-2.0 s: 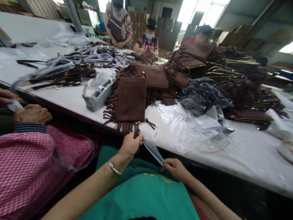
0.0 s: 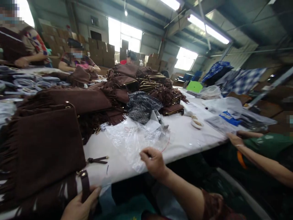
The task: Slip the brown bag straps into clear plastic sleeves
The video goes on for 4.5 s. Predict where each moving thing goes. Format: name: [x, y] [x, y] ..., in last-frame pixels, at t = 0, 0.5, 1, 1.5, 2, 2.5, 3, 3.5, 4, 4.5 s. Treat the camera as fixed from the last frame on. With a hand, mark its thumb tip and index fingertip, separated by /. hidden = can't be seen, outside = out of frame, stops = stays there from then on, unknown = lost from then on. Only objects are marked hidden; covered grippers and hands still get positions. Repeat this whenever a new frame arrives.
brown fringed bag with wrist strap: [48, 150] [50, 150] [48, 150] [48, 152] [39, 159] [42, 156] [45, 155] [42, 156] stops
clear plastic sleeve: [107, 200] [107, 197] [107, 198] [115, 199] [113, 211] [109, 215] [109, 214] [112, 215] [112, 217] [111, 215]
left hand: [103, 186]/[101, 190] [102, 184]/[100, 189] [100, 186]/[99, 189] [97, 196]/[100, 200] [82, 201]/[88, 200] [91, 191]/[94, 191] [88, 190]/[92, 190] [85, 194]/[89, 192] [88, 194]/[91, 197] [89, 197]/[92, 199]
right hand: [142, 153]/[141, 157] [168, 132]/[167, 132] [164, 131]/[164, 135] [105, 187]/[107, 193] [103, 198]/[105, 202] [100, 204]/[103, 208] [101, 205]/[103, 209] [101, 205]/[106, 206] [99, 207]/[103, 205] [99, 201]/[103, 201]

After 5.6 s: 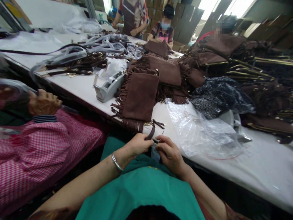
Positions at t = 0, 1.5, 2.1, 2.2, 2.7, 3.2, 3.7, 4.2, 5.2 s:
clear plastic sleeve: [156, 155] [158, 157] [158, 160] [158, 160] [158, 156] [161, 153] [160, 154] stops
left hand: [156, 143]/[154, 145] [154, 142]/[152, 146] [154, 142]/[151, 146] [154, 142]/[151, 146] [153, 133]/[150, 140] [157, 129]/[155, 136] [152, 140]/[155, 139] [151, 139]/[152, 141] [149, 139]/[149, 142]
right hand: [160, 149]/[155, 150] [160, 148]/[157, 151] [155, 146]/[156, 146] [156, 146]/[155, 150] [157, 143]/[156, 145] [158, 131]/[158, 134] [156, 132]/[154, 134] [154, 133]/[153, 135] [153, 135]/[153, 137]

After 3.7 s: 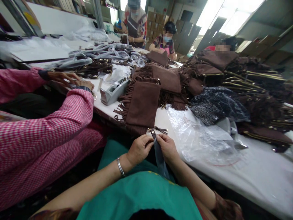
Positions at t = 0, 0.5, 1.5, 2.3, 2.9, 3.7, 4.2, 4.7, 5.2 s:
clear plastic sleeve: [160, 158] [159, 158] [159, 158] [156, 155] [153, 154] [154, 155] [152, 154] [150, 157] [152, 157]
left hand: [154, 143]/[156, 142] [152, 142]/[153, 145] [150, 143]/[150, 145] [149, 139]/[150, 140] [146, 135]/[147, 137] [144, 134]/[146, 134] [146, 132]/[145, 133] [148, 134]/[149, 139] [151, 136]/[151, 139]
right hand: [157, 136]/[155, 138] [155, 137]/[154, 139] [154, 139]/[154, 141] [156, 137]/[155, 136] [153, 160]/[152, 161] [156, 156]/[155, 159] [151, 150]/[151, 155] [152, 149]/[152, 153] [151, 136]/[150, 139]

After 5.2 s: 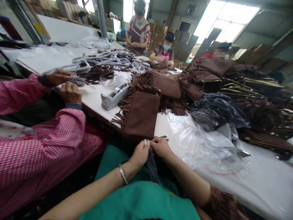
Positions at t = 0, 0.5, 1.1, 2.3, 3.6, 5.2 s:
brown fringed bag with wrist strap: [142, 116] [143, 115] [144, 112] [147, 112] [143, 117] hidden
clear plastic sleeve: [152, 165] [150, 161] [152, 154] [137, 163] [130, 169] hidden
left hand: [151, 143]/[152, 146] [150, 141]/[153, 145] [152, 133]/[155, 135] [149, 146]/[147, 149] [145, 152]/[144, 158] unknown
right hand: [151, 143]/[151, 146] [152, 137]/[152, 140] [147, 161]/[147, 165] [153, 157]/[152, 153] [145, 151]/[144, 154] [241, 147]/[239, 148]

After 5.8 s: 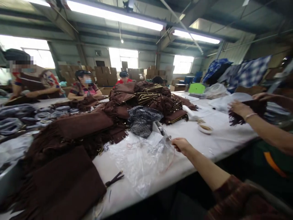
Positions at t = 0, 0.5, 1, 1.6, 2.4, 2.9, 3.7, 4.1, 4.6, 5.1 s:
brown fringed bag with wrist strap: hidden [68, 191] [66, 197] [65, 197] [65, 197] [64, 198] [66, 197] [69, 193] [64, 198] [60, 200]
piece of clear tape: [169, 141] [164, 141] outside outside outside outside hidden hidden hidden hidden
right hand: [171, 140]/[173, 144] [165, 146]/[165, 144] outside outside outside outside outside outside outside outside

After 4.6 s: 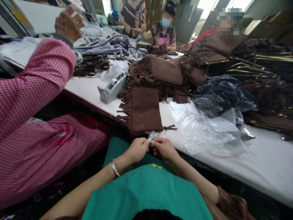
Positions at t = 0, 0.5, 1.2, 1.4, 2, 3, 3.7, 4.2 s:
brown fringed bag with wrist strap: [146, 110] [146, 109] [143, 112] [143, 111] [143, 108] [159, 96] [149, 103] [151, 104]
clear plastic sleeve: [151, 139] [144, 149] [154, 135] [155, 136] [129, 150] [147, 140] [147, 148] [149, 149]
left hand: [150, 141]/[148, 149] [149, 138]/[149, 144] [153, 137]/[152, 147] [155, 141]/[153, 151] [133, 119]/[129, 126] unknown
right hand: [150, 142]/[152, 144] [151, 138]/[151, 140] [153, 138]/[149, 136] [156, 138]/[153, 137] [164, 133]/[163, 129] [166, 139]/[163, 144] [158, 131]/[158, 134] [159, 137]/[155, 132]

